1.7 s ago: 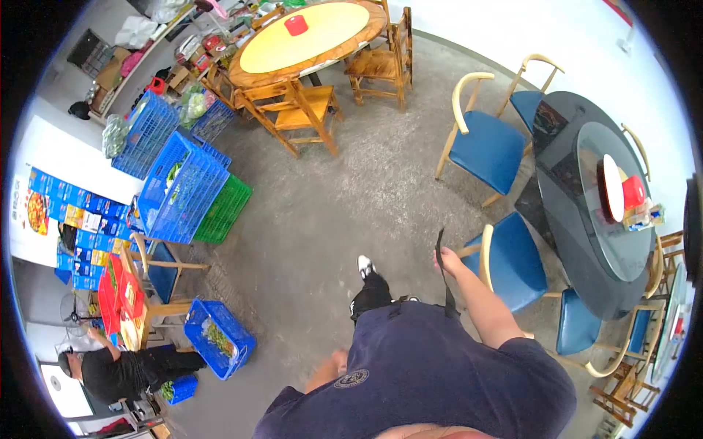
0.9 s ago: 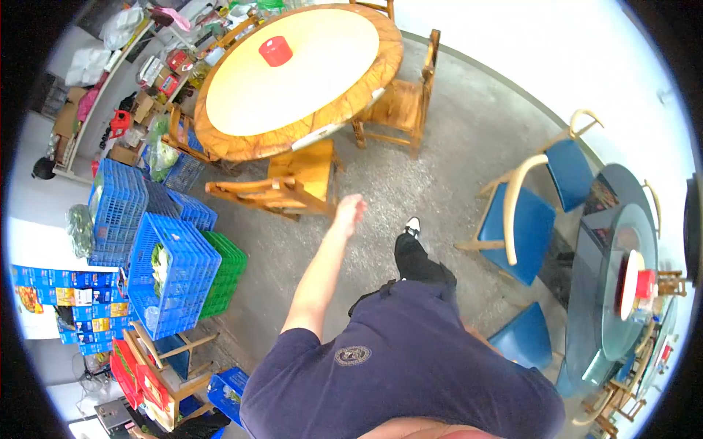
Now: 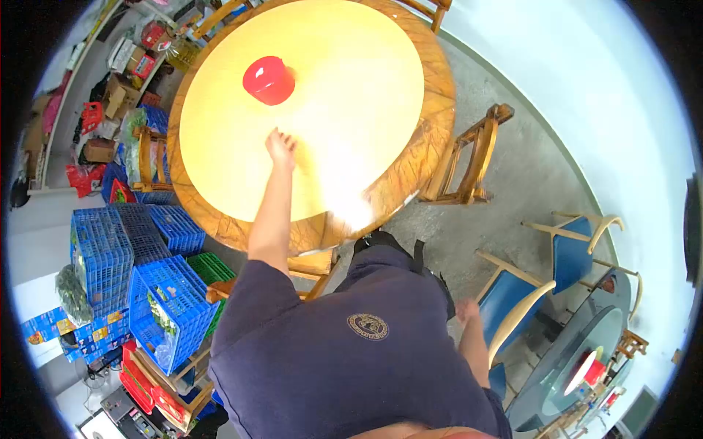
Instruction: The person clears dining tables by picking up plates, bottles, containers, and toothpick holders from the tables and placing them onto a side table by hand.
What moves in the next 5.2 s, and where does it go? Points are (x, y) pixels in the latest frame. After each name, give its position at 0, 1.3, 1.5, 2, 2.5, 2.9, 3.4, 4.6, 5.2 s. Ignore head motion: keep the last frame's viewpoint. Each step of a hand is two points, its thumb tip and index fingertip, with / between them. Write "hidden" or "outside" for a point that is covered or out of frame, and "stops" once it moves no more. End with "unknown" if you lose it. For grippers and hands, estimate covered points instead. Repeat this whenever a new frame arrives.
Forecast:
round red plastic container: (269, 80) (346, 152) (365, 159) (470, 302) (446, 430) outside outside outside outside
left hand: (275, 128)/(279, 131) (339, 151)/(340, 143) (358, 161)/(355, 149) (459, 314)/(468, 288) (461, 437)/(462, 429) outside outside outside outside
right hand: (465, 297)/(461, 300) (389, 168)/(402, 163) (399, 168)/(400, 161) (489, 337)/(502, 321) outside outside outside outside outside

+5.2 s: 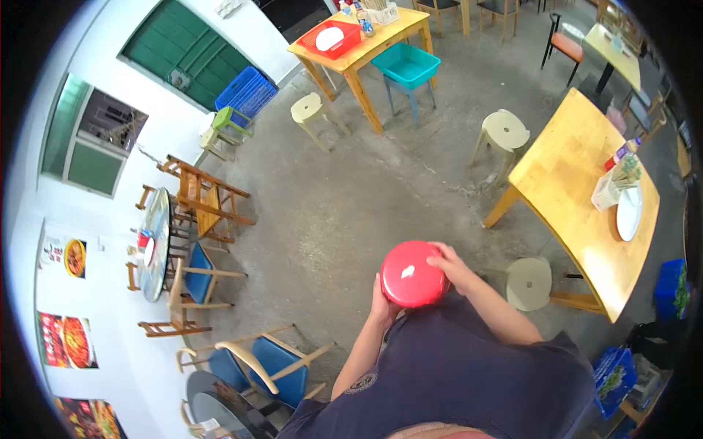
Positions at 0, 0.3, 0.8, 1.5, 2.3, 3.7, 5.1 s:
round red plastic container: (413, 274) (402, 166) (403, 79) (402, 28) (393, 17) (380, 17) (377, 20)
glass bottle with blue label: (365, 22) (365, 22) (365, 22) (365, 22) (364, 20) (335, 15) (335, 14)
left hand: (376, 274)/(400, 268) (367, 165)/(390, 168) (381, 74)/(396, 87) (386, 25)/(391, 35) (365, 4)/(364, 5) (336, 2)/(332, 5) (362, 29)/(366, 28)
right hand: (430, 261)/(429, 246) (419, 148)/(420, 143) (417, 71)/(422, 74) (412, 21)/(415, 26) (402, 14)/(407, 18) (389, 14)/(395, 17) (383, 18)/(394, 23)

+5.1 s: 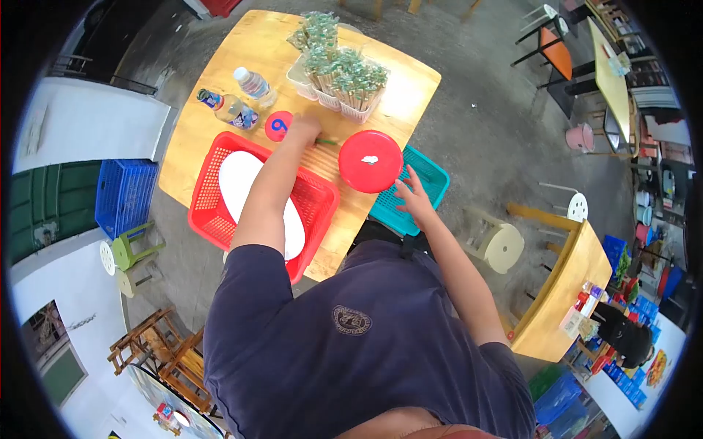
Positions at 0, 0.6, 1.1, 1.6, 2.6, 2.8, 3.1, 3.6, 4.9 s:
round red plastic container: (370, 161) (330, 140) (313, 128) stops
green bottle opener: (325, 142) (242, 221) (286, 194) (293, 186) (298, 197) stops
left hand: (310, 140)/(316, 130) (237, 206)/(238, 207) (294, 196)/(273, 181) (308, 196)/(282, 179) (237, 100)/(219, 100) (239, 110)/(212, 112) (301, 192)/(285, 176) (234, 112)/(197, 117) (361, 227)/(357, 222)
right hand: (398, 180)/(409, 168) (345, 148)/(359, 138) (378, 168)/(377, 163) (467, 235)/(463, 232) (456, 238)/(456, 232) (456, 241)/(456, 234) (451, 232)/(451, 226) (450, 220)/(450, 213) (478, 239)/(476, 238)

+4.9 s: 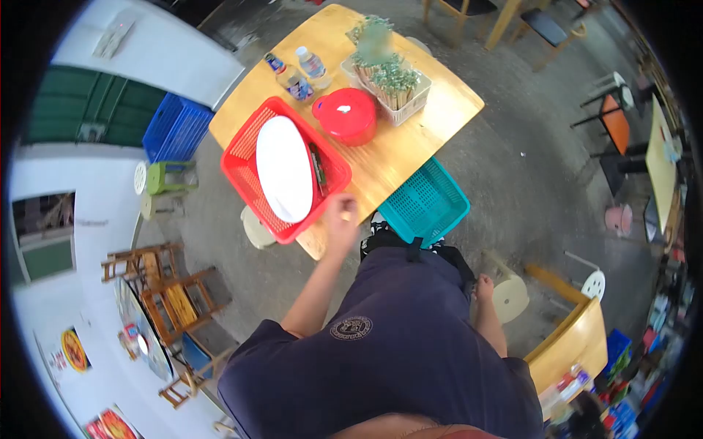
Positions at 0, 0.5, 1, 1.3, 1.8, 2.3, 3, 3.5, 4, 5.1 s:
left hand: (355, 203)/(352, 198) (366, 293)/(364, 291) (373, 355)/(374, 352) (385, 385)/(386, 382) (416, 360)/(419, 356) (348, 405)/(349, 403) (402, 403)/(402, 399) (382, 434)/(383, 430) outside outside
right hand: (479, 275)/(478, 274) (486, 258)/(485, 259) (370, 309)/(372, 307) (330, 385)/(332, 382) outside outside outside (314, 409)/(315, 406) (315, 433)/(315, 429) outside

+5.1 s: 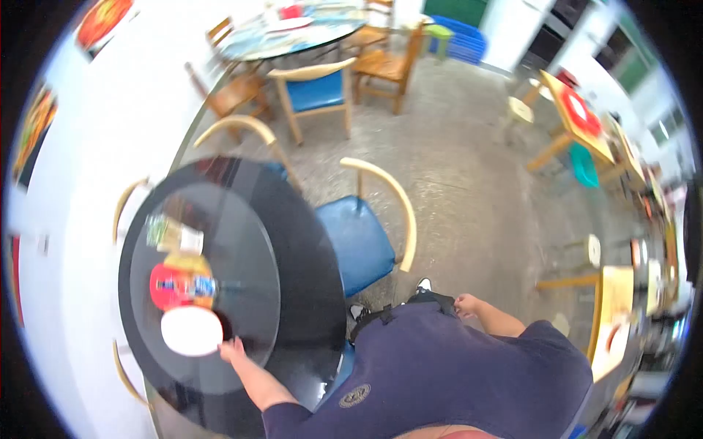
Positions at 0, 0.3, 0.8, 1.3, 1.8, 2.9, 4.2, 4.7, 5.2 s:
white oval plate with red rim: (192, 330) (193, 333) (237, 366) (480, 203) (584, 267) (605, 160) (580, 109) stops
left hand: (217, 341)/(223, 339) (217, 340)/(224, 338) (269, 376)/(264, 365) (478, 274)/(468, 258) (568, 246)/(567, 248) (597, 150)/(595, 151) (580, 107)/(576, 106) (580, 104)/(578, 106) (539, 135)/(534, 136)
right hand: (455, 305)/(455, 306) (462, 311)/(460, 312) (466, 303)/(464, 303) (514, 292)/(510, 292) (597, 290)/(592, 280) (614, 168)/(611, 169) (586, 117)/(586, 117) (584, 117)/(585, 119) (595, 123)/(594, 122)

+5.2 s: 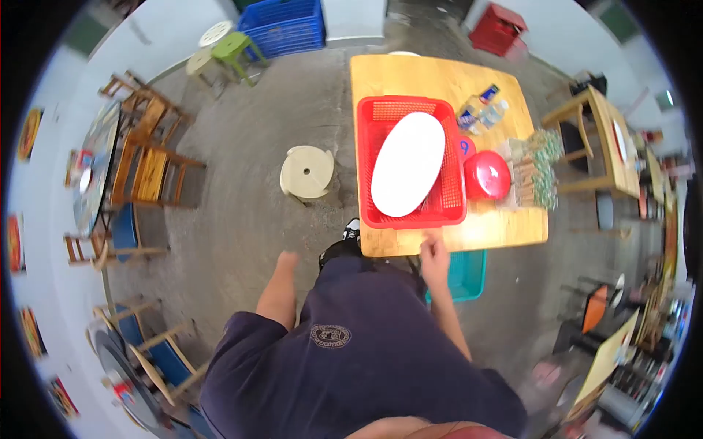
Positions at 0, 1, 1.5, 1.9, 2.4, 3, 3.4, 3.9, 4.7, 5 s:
left hand: (299, 253)/(295, 251) (301, 385)/(306, 382) (278, 390)/(283, 387) (226, 389)/(229, 387) (269, 392)/(274, 388) (230, 432)/(232, 430) (208, 427)/(212, 426) (146, 417)/(145, 414) (113, 398)/(114, 396) (120, 409)/(120, 408)
right hand: (424, 244)/(426, 236) (343, 302)/(345, 300) (268, 306)/(269, 302) (219, 298)/(223, 296) (193, 342)/(195, 338) (187, 389)/(189, 386) (177, 385)/(179, 383) (194, 386)/(196, 384) (224, 433)/(226, 431) (206, 426)/(210, 424)

